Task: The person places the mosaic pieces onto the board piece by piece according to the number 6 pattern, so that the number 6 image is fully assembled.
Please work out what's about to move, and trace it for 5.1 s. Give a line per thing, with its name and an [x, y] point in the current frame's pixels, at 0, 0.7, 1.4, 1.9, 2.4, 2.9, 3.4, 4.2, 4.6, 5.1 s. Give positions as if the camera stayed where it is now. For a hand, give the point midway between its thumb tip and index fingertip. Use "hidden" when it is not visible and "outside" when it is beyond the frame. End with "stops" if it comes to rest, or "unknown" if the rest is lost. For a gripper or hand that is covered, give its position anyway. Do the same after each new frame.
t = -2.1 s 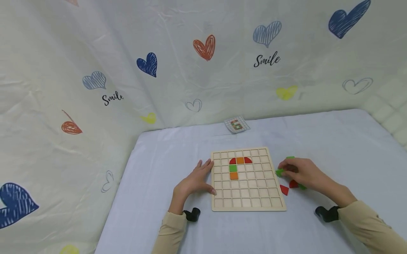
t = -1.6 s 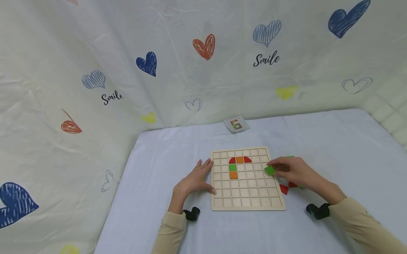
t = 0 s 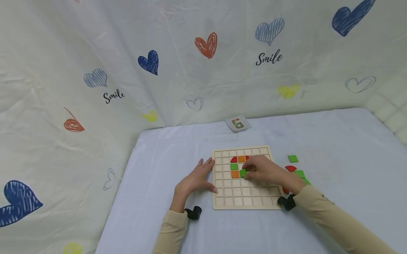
green square tile: [293, 159] [293, 159] [293, 159] [293, 159] [293, 159] [294, 159] [293, 160] [284, 164] [276, 164] [265, 168]
right hand: [249, 174] [250, 176] [274, 173] [288, 174] [296, 171] [299, 161] [299, 163] [290, 164] [283, 165] [273, 170]

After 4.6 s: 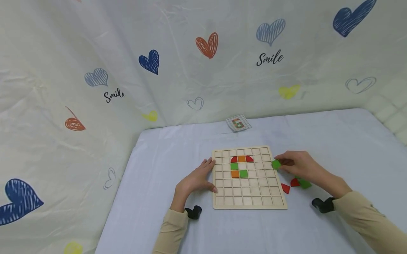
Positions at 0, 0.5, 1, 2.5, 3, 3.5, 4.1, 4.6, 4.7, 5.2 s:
green square tile: [276, 164] [265, 168] [258, 171] [252, 173] stops
right hand: [283, 165] [273, 170] [265, 172] [275, 173] [289, 173] [291, 173] [281, 172] [263, 174] [261, 174] [259, 175]

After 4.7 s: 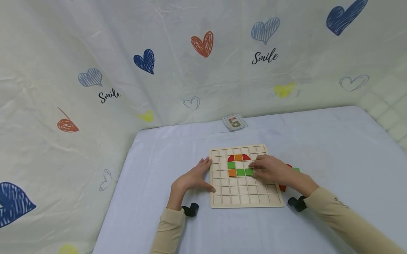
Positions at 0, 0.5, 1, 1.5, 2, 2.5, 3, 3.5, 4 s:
right hand: [257, 172] [256, 174] [255, 173] [252, 172] [255, 175] [254, 179] [256, 178] [271, 171] [286, 167]

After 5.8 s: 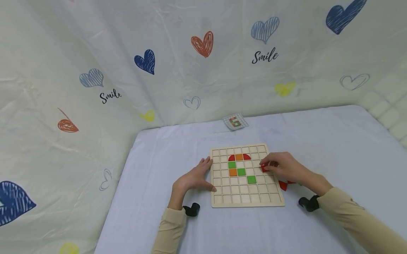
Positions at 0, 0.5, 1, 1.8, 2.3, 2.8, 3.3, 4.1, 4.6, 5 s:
red quarter-circle tile: [265, 168] [255, 169] [250, 171] stops
red quarter-circle tile: [283, 186] [283, 186] [283, 186] [283, 186] [283, 186] [283, 186] [283, 184] [286, 184] [280, 178] [266, 182]
right hand: [269, 168] [259, 168] [254, 170] [257, 169] [272, 171] [286, 182] [287, 187] [291, 187] [283, 181] [271, 183]

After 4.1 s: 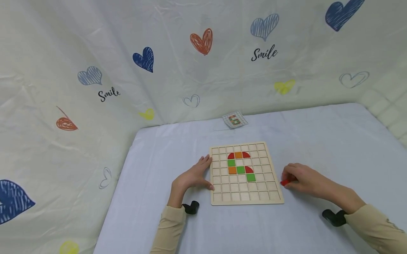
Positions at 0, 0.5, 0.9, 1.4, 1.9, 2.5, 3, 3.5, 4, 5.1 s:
red quarter-circle tile: [285, 183] [279, 176] [265, 180] [253, 185] stops
green square tile: [295, 167] [295, 167] [295, 167] [295, 167] [295, 167] [295, 167] [295, 167] [295, 166] [295, 167] [276, 168]
right hand: [290, 185] [282, 180] [269, 181] [257, 185] [256, 186] [273, 179] [291, 176] [300, 170] [300, 169] [283, 168]

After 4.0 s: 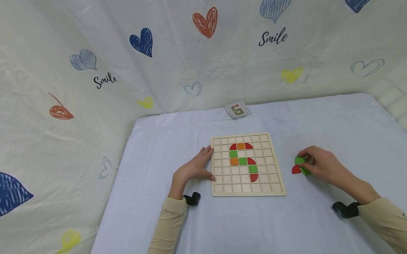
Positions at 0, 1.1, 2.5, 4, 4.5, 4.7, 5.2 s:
green square tile: [300, 161] [280, 163] [252, 174] [246, 178] stops
right hand: [305, 163] [288, 163] [258, 178] [263, 179] [282, 177] [289, 176] [299, 174]

